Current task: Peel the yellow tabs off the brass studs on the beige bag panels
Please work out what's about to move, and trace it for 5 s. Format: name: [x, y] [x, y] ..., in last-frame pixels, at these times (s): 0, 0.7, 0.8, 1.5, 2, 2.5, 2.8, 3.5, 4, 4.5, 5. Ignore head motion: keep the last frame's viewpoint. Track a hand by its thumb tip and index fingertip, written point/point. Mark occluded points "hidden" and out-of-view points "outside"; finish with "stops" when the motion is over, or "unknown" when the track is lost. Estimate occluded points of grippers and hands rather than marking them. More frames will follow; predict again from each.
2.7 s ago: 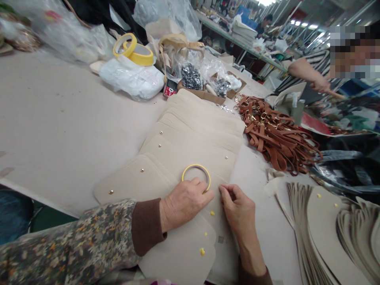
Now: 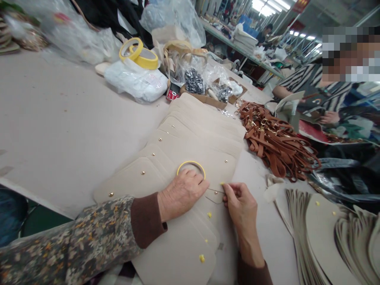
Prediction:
thin yellow tape roll: [191, 175] [191, 175] [189, 175] [194, 178] [194, 183] [198, 188] [200, 191] [198, 188] [196, 180] stops
left hand: [201, 188]/[201, 190] [201, 187]/[201, 191] [202, 186]/[201, 191] [197, 195]/[197, 199] [203, 198]/[203, 204] [210, 206]/[217, 203] [212, 212]/[220, 202] [209, 207]/[206, 213] [203, 198]/[202, 201] [201, 197]/[201, 200] [202, 194]/[201, 197]
right hand: [226, 185]/[228, 185] [230, 179]/[234, 177] [229, 179]/[234, 177] [224, 217]/[222, 216] [216, 212]/[212, 211] [216, 209]/[208, 202] [219, 212]/[214, 205] [219, 210]/[215, 212] [223, 197]/[222, 200] [222, 198]/[225, 198] [222, 197]/[218, 196]

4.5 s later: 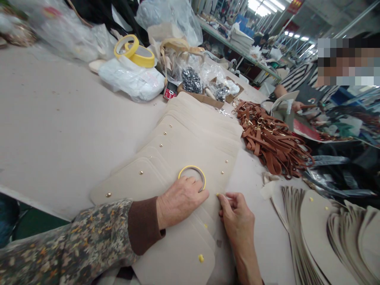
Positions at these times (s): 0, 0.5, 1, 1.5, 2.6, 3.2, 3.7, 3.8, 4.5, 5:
thin yellow tape roll: [192, 180] [192, 178] [194, 165] [195, 170] [200, 179] [193, 176] [192, 177] [192, 177] [198, 178] [200, 181]
left hand: [200, 196]/[200, 199] [200, 193]/[200, 196] [202, 179]/[204, 180] [201, 185]/[207, 184] [210, 197]/[207, 201] [202, 193]/[200, 196] [202, 192]/[200, 194] [202, 192]/[200, 194] [211, 195]/[220, 182] [211, 194]/[208, 196]
right hand: [221, 196]/[223, 196] [220, 195]/[216, 194] [228, 185]/[221, 180] [227, 189]/[225, 181] [218, 191]/[216, 198] [213, 192]/[212, 196] [218, 197]/[217, 196] [216, 196]/[214, 195] [219, 198]/[216, 191] [218, 197]/[214, 198]

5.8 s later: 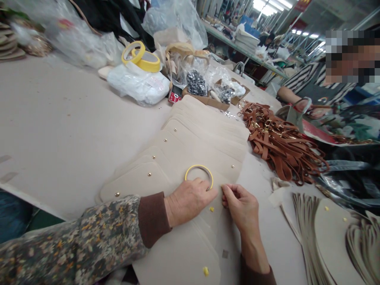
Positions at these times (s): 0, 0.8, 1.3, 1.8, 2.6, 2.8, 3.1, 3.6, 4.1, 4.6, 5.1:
thin yellow tape roll: [199, 179] [197, 178] [204, 180] [205, 183] [199, 179] [199, 179] [199, 178] [204, 178] [209, 181] [217, 174] [209, 164]
left hand: [208, 196]/[207, 199] [205, 193]/[206, 197] [215, 197]/[225, 189] [216, 197]/[215, 199] [207, 195]/[207, 198] [206, 195]/[206, 198] [206, 195]/[206, 198] [213, 192]/[215, 193] [223, 201]/[228, 189] [230, 186]/[226, 191] [218, 181]/[215, 183]
right hand: [224, 185]/[223, 189] [223, 185]/[220, 187] [228, 200]/[226, 192] [224, 203]/[218, 201] [225, 187]/[224, 190] [224, 185]/[224, 186] [229, 190]/[227, 190] [222, 193]/[222, 201] [227, 202]/[220, 199] [236, 190]/[232, 190] [236, 181]/[233, 183]

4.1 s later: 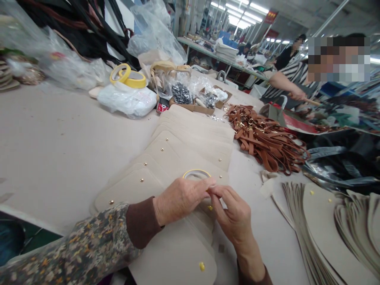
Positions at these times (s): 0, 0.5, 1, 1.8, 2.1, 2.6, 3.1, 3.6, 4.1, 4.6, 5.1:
thin yellow tape roll: [197, 179] [203, 172] [198, 165] [194, 169] [193, 168] [198, 167] [200, 167] [198, 161] [189, 168] [191, 176] [190, 176]
left hand: [210, 195]/[214, 184] [215, 181]/[212, 186] [207, 179]/[205, 181] [204, 179]/[203, 182] [204, 178]/[203, 181] [212, 181]/[216, 173] [212, 179]/[208, 183] [207, 173]/[206, 174] [195, 181]/[196, 183] [196, 192]/[198, 192] [197, 191]/[198, 191]
right hand: [215, 196]/[208, 194] [221, 184]/[218, 185] [224, 177]/[223, 180] [220, 177]/[219, 179] [217, 177]/[216, 182] [216, 182]/[212, 178] [217, 179]/[215, 182] [219, 175]/[218, 177] [221, 180]/[220, 185] [212, 201]/[213, 207] [216, 203]/[218, 200]

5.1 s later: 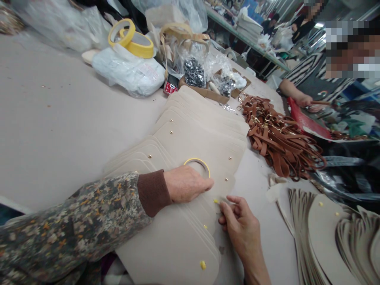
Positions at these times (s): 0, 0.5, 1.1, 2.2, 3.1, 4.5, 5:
thin yellow tape roll: [197, 172] [198, 171] [209, 171] [205, 169] [197, 173] [206, 167] [202, 159]
left hand: [202, 190]/[204, 190] [205, 190]/[207, 191] [217, 191]/[231, 178] [216, 184]/[213, 188] [207, 186]/[206, 189] [220, 183]/[214, 187] [211, 175]/[208, 177]
right hand: [222, 205]/[222, 200] [217, 201]/[214, 205] [227, 195]/[223, 188] [229, 187]/[227, 190] [227, 187]/[225, 188] [224, 184]/[221, 186] [224, 180]/[222, 183]

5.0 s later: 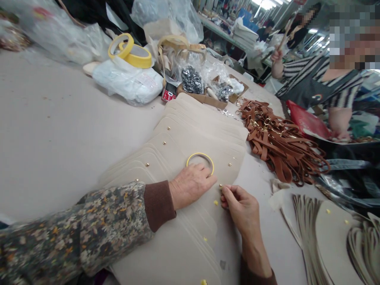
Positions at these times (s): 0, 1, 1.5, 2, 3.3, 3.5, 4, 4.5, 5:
thin yellow tape roll: [200, 166] [199, 169] [206, 173] [206, 173] [203, 166] [203, 167] [211, 165] [213, 170] [213, 168]
left hand: [210, 183]/[207, 184] [207, 186]/[207, 188] [217, 190]/[228, 178] [219, 189]/[216, 190] [212, 182]/[212, 184] [213, 181]/[212, 184] [219, 181]/[223, 180] [224, 187]/[227, 183] [223, 182]/[220, 186]
right hand: [224, 187]/[222, 191] [222, 185]/[219, 187] [228, 194]/[226, 185] [225, 193]/[221, 191] [232, 182]/[231, 182] [228, 181]/[225, 181] [220, 190]/[217, 192] [228, 188]/[224, 187] [228, 182]/[226, 188]

